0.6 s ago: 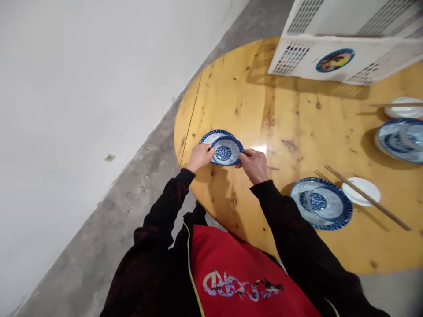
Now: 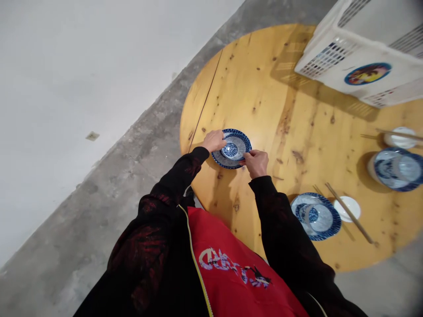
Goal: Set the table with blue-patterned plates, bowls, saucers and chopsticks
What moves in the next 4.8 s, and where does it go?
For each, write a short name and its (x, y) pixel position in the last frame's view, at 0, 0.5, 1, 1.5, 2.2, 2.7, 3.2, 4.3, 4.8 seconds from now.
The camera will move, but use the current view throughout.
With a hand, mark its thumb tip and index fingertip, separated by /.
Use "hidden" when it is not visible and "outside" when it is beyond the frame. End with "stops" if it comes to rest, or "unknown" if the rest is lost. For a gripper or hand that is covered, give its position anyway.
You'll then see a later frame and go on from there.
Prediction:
left hand: (222, 142)/(222, 145) (222, 141)/(222, 142) (223, 141)/(223, 143) (215, 129)/(217, 127) outside outside outside outside outside
right hand: (245, 156)/(244, 157) (242, 157)/(242, 159) (242, 156)/(242, 160) (254, 189)/(248, 189) outside/(313, 309) outside outside unknown

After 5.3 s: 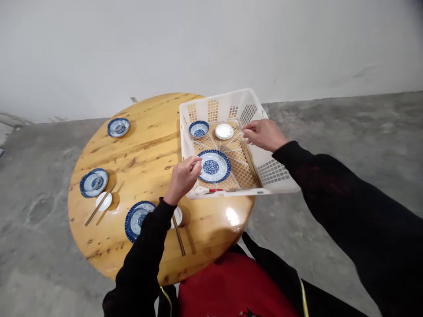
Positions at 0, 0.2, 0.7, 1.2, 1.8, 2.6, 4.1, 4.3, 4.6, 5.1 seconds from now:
small white saucer: (224, 130) (224, 130) (225, 131) (227, 130) (215, 139) (219, 161) (206, 189) (168, 239) outside outside
pair of wooden chopsticks: hidden hidden hidden hidden hidden (246, 151) hidden (223, 197) (151, 315) outside
left hand: (198, 164)/(203, 163) (210, 153)/(215, 157) (215, 152)/(217, 159) (212, 148)/(214, 153) (212, 142)/(212, 149) (215, 168)/(214, 175) (203, 198)/(207, 198) (163, 254)/(174, 243) outside outside
right hand: (246, 133)/(242, 135) (239, 130)/(240, 130) (232, 135)/(235, 134) (234, 132)/(236, 131) (237, 142)/(240, 146) (241, 163)/(245, 162) unknown

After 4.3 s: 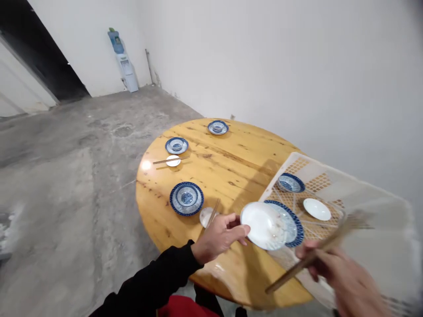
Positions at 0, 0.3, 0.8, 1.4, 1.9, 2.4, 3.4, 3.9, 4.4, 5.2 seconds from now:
small white saucer: (264, 225) (118, 232) (76, 187) (105, 135) (122, 110) (157, 103) (192, 115) (209, 121) stops
pair of wooden chopsticks: (316, 252) (167, 251) (112, 215) (127, 156) (135, 137) (157, 126) (181, 121) (190, 115) (192, 117) (193, 116)
left hand: (256, 229)/(251, 232) (135, 235)/(140, 239) (87, 198)/(96, 199) (107, 145)/(113, 148) (124, 118)/(127, 122) (158, 111)/(160, 115) unknown
right hand: (308, 241)/(299, 248) (169, 239)/(169, 244) (109, 206)/(116, 211) (125, 151)/(127, 157) (137, 132)/(138, 136) (158, 122)/(157, 128) (183, 117)/(182, 123) (193, 112)/(190, 116) (194, 114)/(191, 117) (196, 112)/(193, 118)

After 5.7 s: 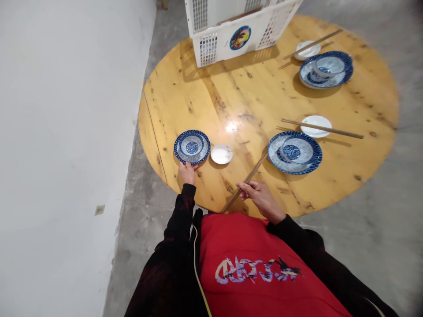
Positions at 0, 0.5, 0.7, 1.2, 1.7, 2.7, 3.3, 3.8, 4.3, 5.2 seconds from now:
pair of wooden chopsticks: (245, 182) (234, 175) (227, 166) (222, 159) (221, 160) (220, 157) stops
left hand: (187, 162)/(188, 161) (187, 161)/(189, 162) (197, 169)/(199, 171) (222, 179)/(221, 184) (220, 176)/(220, 182) (220, 172)/(220, 178) (217, 168)/(219, 176) (195, 174)/(196, 172) (328, 212)/(319, 210) outside
right hand: (236, 183)/(239, 190) (228, 173)/(232, 177) (221, 163)/(226, 167) (214, 158)/(220, 162) (216, 158)/(222, 162) (224, 156)/(224, 157) (237, 156)/(238, 156) (266, 195)/(262, 196) (374, 234)/(351, 229) outside

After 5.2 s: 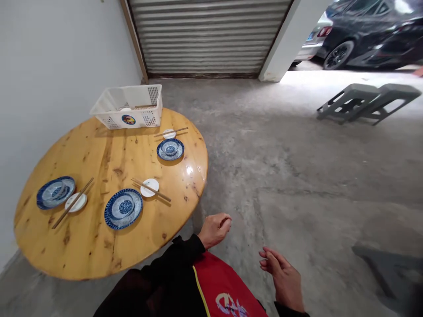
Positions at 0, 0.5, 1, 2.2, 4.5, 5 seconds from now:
blue-patterned plate: hidden (149, 112) (149, 112) (149, 112) (142, 85) (200, 111)
left hand: (228, 222)/(234, 226) (229, 166)/(232, 167) (226, 128)/(227, 129) (169, 97)/(168, 99) (147, 92)/(151, 96) (209, 115)/(213, 118)
right hand: (264, 249)/(262, 248) (240, 173)/(239, 179) (238, 120)/(235, 128) (168, 75)/(167, 78) unknown

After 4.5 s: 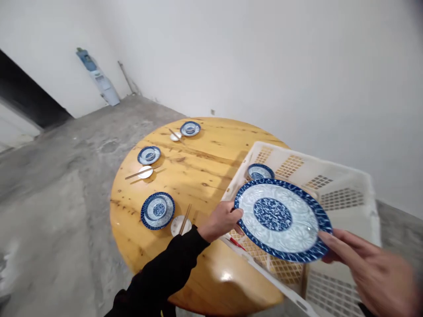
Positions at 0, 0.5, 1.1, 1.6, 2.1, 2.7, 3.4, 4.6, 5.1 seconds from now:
blue-patterned plate: (280, 218) (114, 267) (77, 220) (94, 176) (113, 140) (144, 117) (170, 103) (217, 108) (245, 120)
left hand: (244, 215)/(236, 221) (93, 262)/(91, 270) (63, 219)/(64, 228) (82, 172)/(81, 179) (107, 134)/(105, 139) (141, 112)/(139, 115) (172, 99)/(170, 101) (225, 105)/(226, 102) (258, 120)/(260, 117)

